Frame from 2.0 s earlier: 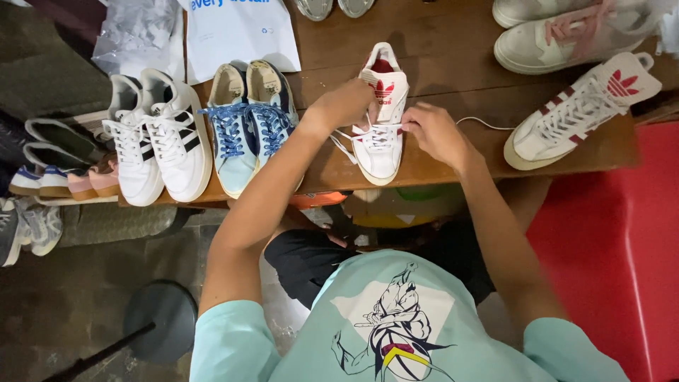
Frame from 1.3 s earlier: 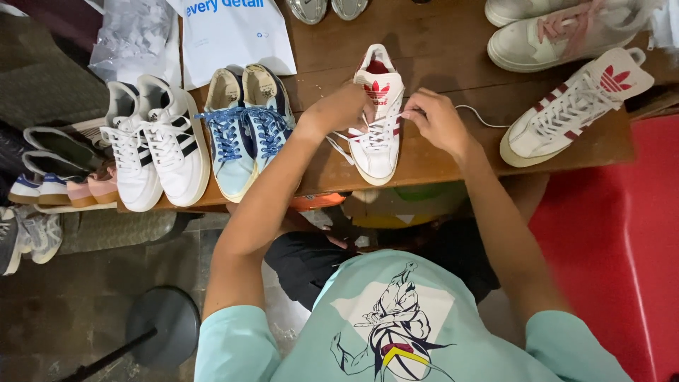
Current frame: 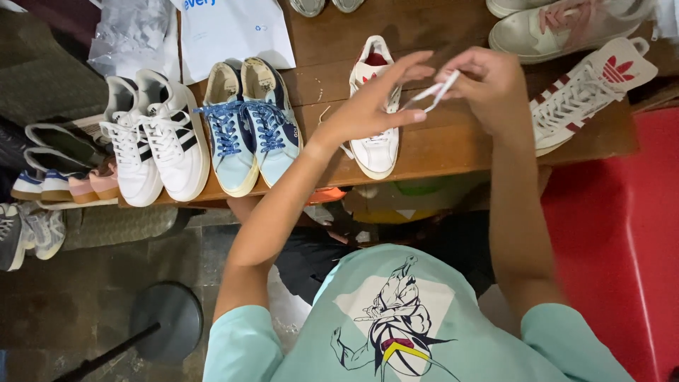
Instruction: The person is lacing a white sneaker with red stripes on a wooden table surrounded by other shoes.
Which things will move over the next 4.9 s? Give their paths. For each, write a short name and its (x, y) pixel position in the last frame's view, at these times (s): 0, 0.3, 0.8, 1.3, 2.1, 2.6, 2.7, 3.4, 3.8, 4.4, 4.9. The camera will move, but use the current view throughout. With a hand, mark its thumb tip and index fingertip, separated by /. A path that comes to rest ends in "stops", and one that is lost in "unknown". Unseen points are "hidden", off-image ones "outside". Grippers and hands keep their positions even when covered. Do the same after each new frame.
white shoelace: (412, 106) (389, 99) (361, 107) (357, 124) (380, 124) (392, 117) (392, 116) (376, 126) (366, 133) (377, 122) (392, 108)
left hand: (427, 118)/(431, 54) (394, 93)/(405, 102) (358, 104)/(366, 93) (339, 120)/(336, 106) (342, 127)/(340, 105) (360, 86)/(362, 68) (389, 96)/(399, 81) (361, 106)/(362, 122) (354, 141)/(353, 139) (369, 136)/(379, 123) (373, 115)/(379, 131)
right hand: (437, 77)/(436, 76) (405, 87)/(400, 67) (358, 137)/(357, 130) (373, 140)/(374, 135) (418, 108)/(419, 105) (467, 81)/(472, 83) (474, 78)/(480, 79) (497, 56)/(495, 65) (380, 152)/(374, 141) (393, 131)/(391, 129) (451, 65)/(458, 67)

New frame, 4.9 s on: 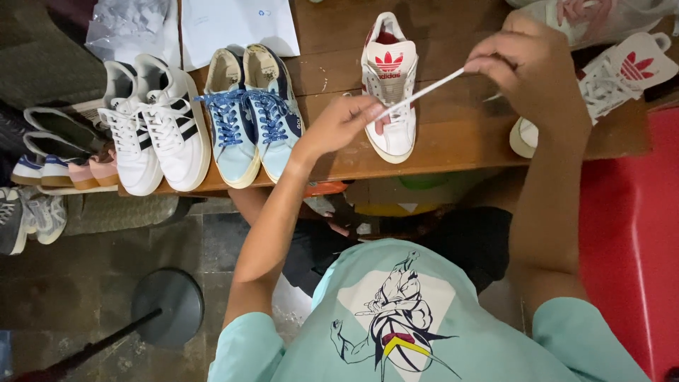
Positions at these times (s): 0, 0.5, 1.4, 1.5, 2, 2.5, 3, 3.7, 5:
white shoelace: (401, 103) (409, 87) (398, 101) (396, 101) (383, 109) (377, 104) (379, 105) (380, 110) (395, 114)
left hand: (382, 110)/(386, 126) (388, 88)/(397, 107) (380, 74)/(376, 105) (383, 76)/(384, 100) (377, 81)/(370, 104) (324, 107)/(318, 129) (317, 115)/(313, 135) (322, 129)/(330, 133) (396, 103)/(399, 101)
right hand: (466, 59)/(473, 61) (460, 60)/(460, 71) (413, 97)/(407, 95) (406, 96)/(405, 91) (386, 90)/(384, 108) (441, 90)/(435, 102) (447, 87)/(443, 91) (453, 73)/(449, 74) (406, 101)/(409, 98)

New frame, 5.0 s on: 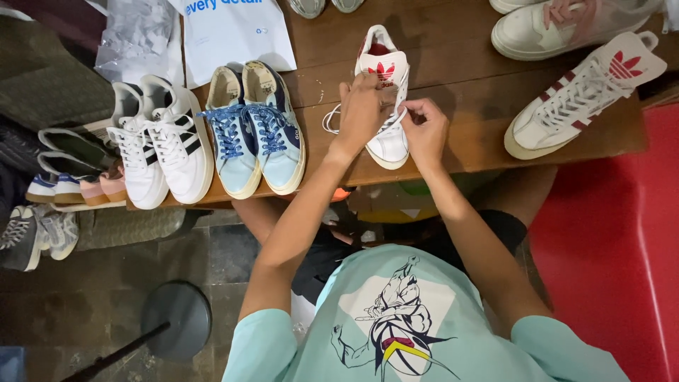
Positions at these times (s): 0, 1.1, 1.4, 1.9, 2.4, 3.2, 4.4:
white shoelace: (388, 121) (389, 115) (375, 121) (358, 108) (347, 110) (338, 113) (330, 122)
left hand: (389, 110)/(392, 108) (377, 99)/(379, 108) (352, 108)/(354, 111) (261, 107)/(261, 106) (183, 113)/(182, 110) (143, 138)/(134, 134) (150, 154)/(147, 151)
right hand: (397, 108)/(400, 105) (411, 112)/(411, 109) (412, 112)/(412, 108) (410, 111)/(411, 109) (410, 111)/(411, 106) (401, 111)/(394, 99) (404, 107)/(406, 113)

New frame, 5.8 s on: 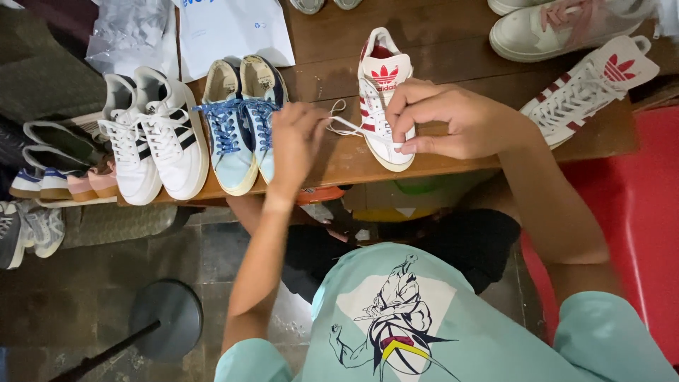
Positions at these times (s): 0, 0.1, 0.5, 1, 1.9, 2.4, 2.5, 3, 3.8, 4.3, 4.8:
white shoelace: (367, 125) (375, 122) (384, 119) (379, 119) (384, 124) (394, 123) (394, 123) (393, 123) (379, 117) stops
left hand: (333, 122)/(331, 123) (352, 121)/(354, 122) (379, 136)/(381, 120) (380, 146)/(384, 121) (343, 126)/(347, 112) (333, 114)/(335, 101) (334, 114)/(336, 101) (355, 115)/(349, 107) (369, 111)/(370, 108) (382, 109)/(380, 97) (372, 120)/(381, 90)
right hand: (400, 151)/(398, 150) (404, 151)/(402, 149) (406, 121)/(404, 119) (393, 121)/(394, 123) (426, 140)/(426, 138) (463, 162)/(468, 157) (462, 164)/(467, 158) (430, 134)/(429, 111) (386, 106)/(387, 102) (392, 103)/(386, 106) (394, 103)/(392, 105)

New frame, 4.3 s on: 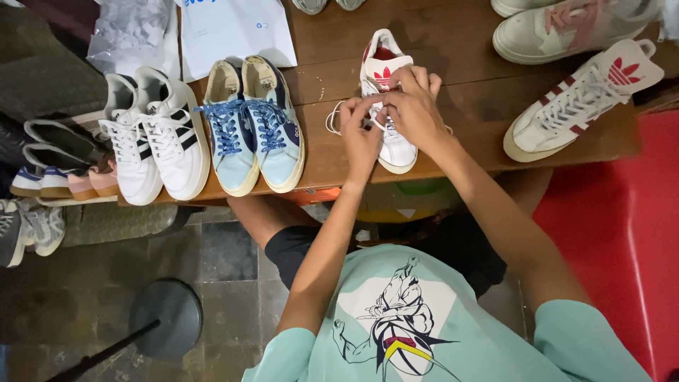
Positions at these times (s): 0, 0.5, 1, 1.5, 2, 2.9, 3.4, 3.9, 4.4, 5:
white shoelace: (380, 118) (381, 117) (397, 111) (419, 102) (419, 106) (389, 124) stops
left hand: (383, 109)/(381, 97) (372, 121)/(382, 91) (377, 112)/(384, 96) (377, 118)/(385, 101) (381, 116)/(388, 97) (400, 67)/(385, 65) (399, 66)/(393, 68) (394, 65)/(389, 68) (395, 79)/(379, 64) (385, 74)/(384, 85)
right hand: (393, 103)/(386, 106) (395, 103)/(392, 106) (470, 84)/(463, 87) (599, 64)/(598, 65) (606, 72)/(610, 70) (413, 129)/(413, 129) (442, 104)/(444, 88) (406, 112)/(410, 113) (404, 117)/(406, 116) (404, 111)/(403, 118)

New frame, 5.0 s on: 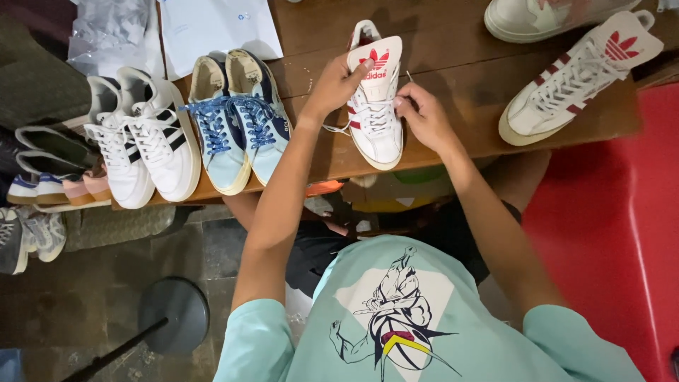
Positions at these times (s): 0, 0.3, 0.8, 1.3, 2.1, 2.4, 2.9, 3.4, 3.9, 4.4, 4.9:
white shoelace: (379, 112) (377, 112) (376, 114) (382, 109) (379, 114) (382, 107) (371, 99) (335, 101) (327, 102) (328, 102) (368, 110)
left hand: (374, 61)/(374, 74) (370, 60)/(371, 68) (370, 60)/(373, 70) (369, 65)/(353, 44) (361, 107)/(351, 98) (343, 99)/(340, 93) (374, 82)/(382, 65) (293, 68)/(306, 69) (236, 78)/(240, 97) (178, 84)/(193, 109) (308, 112)/(280, 95)
right hand: (396, 100)/(396, 107) (398, 98)/(399, 106) (396, 92)/(400, 100) (414, 101)/(420, 105) (392, 105)/(398, 96) (442, 87)/(446, 90) (374, 82)/(371, 75) (361, 117)/(350, 113) (366, 110)/(363, 115) (365, 120)/(359, 114) (411, 88)/(401, 83)

